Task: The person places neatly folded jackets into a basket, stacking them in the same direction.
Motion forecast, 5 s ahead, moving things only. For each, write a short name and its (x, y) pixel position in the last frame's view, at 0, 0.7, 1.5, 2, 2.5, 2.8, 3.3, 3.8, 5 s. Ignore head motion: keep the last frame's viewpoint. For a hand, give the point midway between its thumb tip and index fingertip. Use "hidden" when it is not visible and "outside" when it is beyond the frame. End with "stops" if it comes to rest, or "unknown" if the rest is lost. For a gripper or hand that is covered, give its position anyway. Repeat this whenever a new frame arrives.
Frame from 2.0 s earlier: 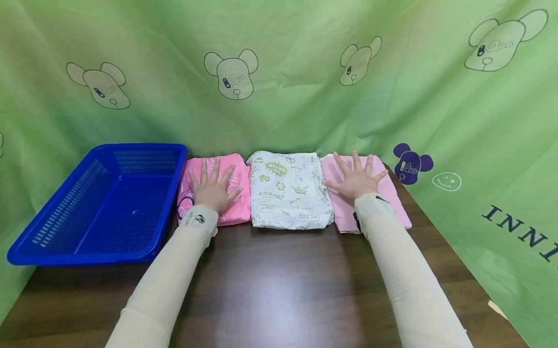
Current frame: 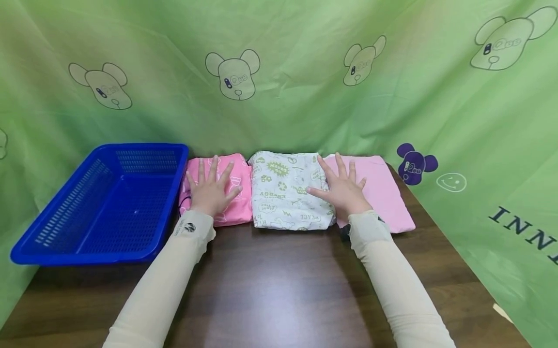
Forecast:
left hand: (251, 175) (236, 169) (221, 180) (217, 186) (211, 195) (210, 196) (203, 198) (205, 196) (207, 194)
right hand: (328, 172) (308, 174) (262, 185) (251, 192) (246, 192) (245, 193) (243, 199) stops

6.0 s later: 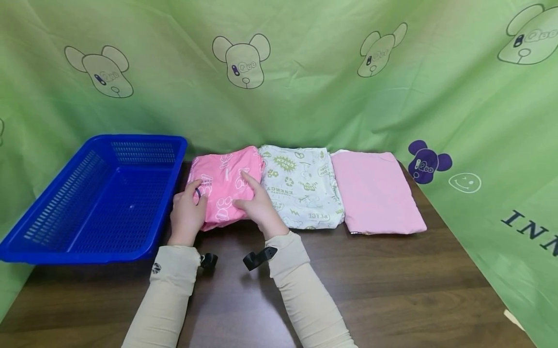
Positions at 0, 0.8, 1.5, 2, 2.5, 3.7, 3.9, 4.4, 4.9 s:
bright pink printed folded jacket: (224, 188) (230, 177) (223, 171) (209, 167) (193, 169) (126, 170) (119, 177) (113, 189) (106, 191)
left hand: (217, 187) (220, 179) (210, 173) (195, 171) (172, 172) (99, 176) (91, 181) (88, 191) (84, 193)
right hand: (253, 185) (262, 178) (256, 174) (246, 172) (231, 177) (174, 185) (166, 189) (158, 198) (153, 198)

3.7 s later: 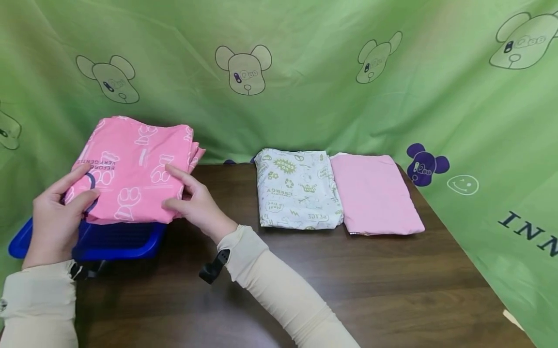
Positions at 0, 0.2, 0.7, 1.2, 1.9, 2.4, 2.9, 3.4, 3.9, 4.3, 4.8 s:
bright pink printed folded jacket: (133, 170) (127, 177) (121, 188) (115, 191) (122, 207) stops
left hand: (108, 176) (100, 181) (97, 191) (93, 193) (92, 196) (98, 199) (106, 196) (141, 188) (193, 183) (231, 182) (249, 182)
right hand: (179, 185) (171, 189) (163, 198) (158, 198) (154, 212) (158, 216) (174, 213) (206, 204) (242, 193) (271, 185) (299, 176)

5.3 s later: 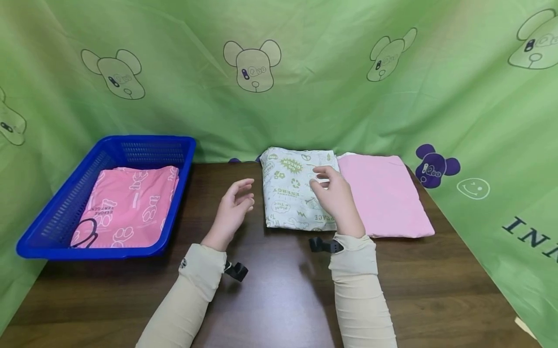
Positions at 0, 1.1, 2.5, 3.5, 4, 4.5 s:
white folded jacket with green print: (304, 189) (302, 188) (293, 196) (283, 199) (279, 198) (277, 194)
left hand: (268, 189) (283, 204) (275, 201) (271, 198) (267, 198) (264, 194)
right hand: (328, 175) (349, 186) (329, 190) (319, 197) stops

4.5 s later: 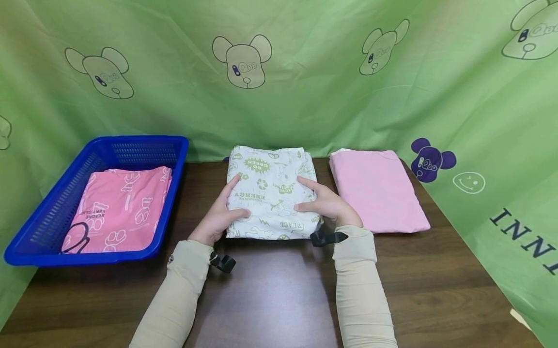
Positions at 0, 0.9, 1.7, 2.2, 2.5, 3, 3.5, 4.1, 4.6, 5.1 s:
white folded jacket with green print: (272, 192) (267, 179) (254, 174) (237, 179) (217, 181) (183, 178) (158, 173) (127, 179) (110, 189) (110, 196)
left hand: (259, 193) (249, 179) (232, 173) (215, 178) (194, 180) (156, 179) (126, 177) (91, 183) (77, 190) (83, 192)
right hand: (311, 192) (310, 178) (300, 174) (287, 177) (269, 179) (242, 181) (218, 179) (196, 180) (177, 189) (171, 197)

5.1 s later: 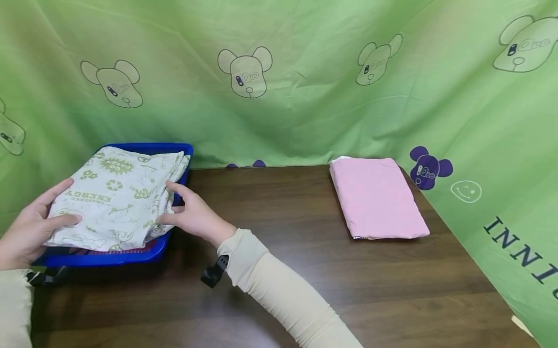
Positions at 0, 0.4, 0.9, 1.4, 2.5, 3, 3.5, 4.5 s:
left hand: (92, 195) (107, 205) (128, 211) (140, 204) (200, 194) (236, 193) (268, 192) (328, 201)
right hand: (176, 200) (172, 225) (173, 233) (188, 228) (272, 199) (304, 188) (339, 176) (381, 180)

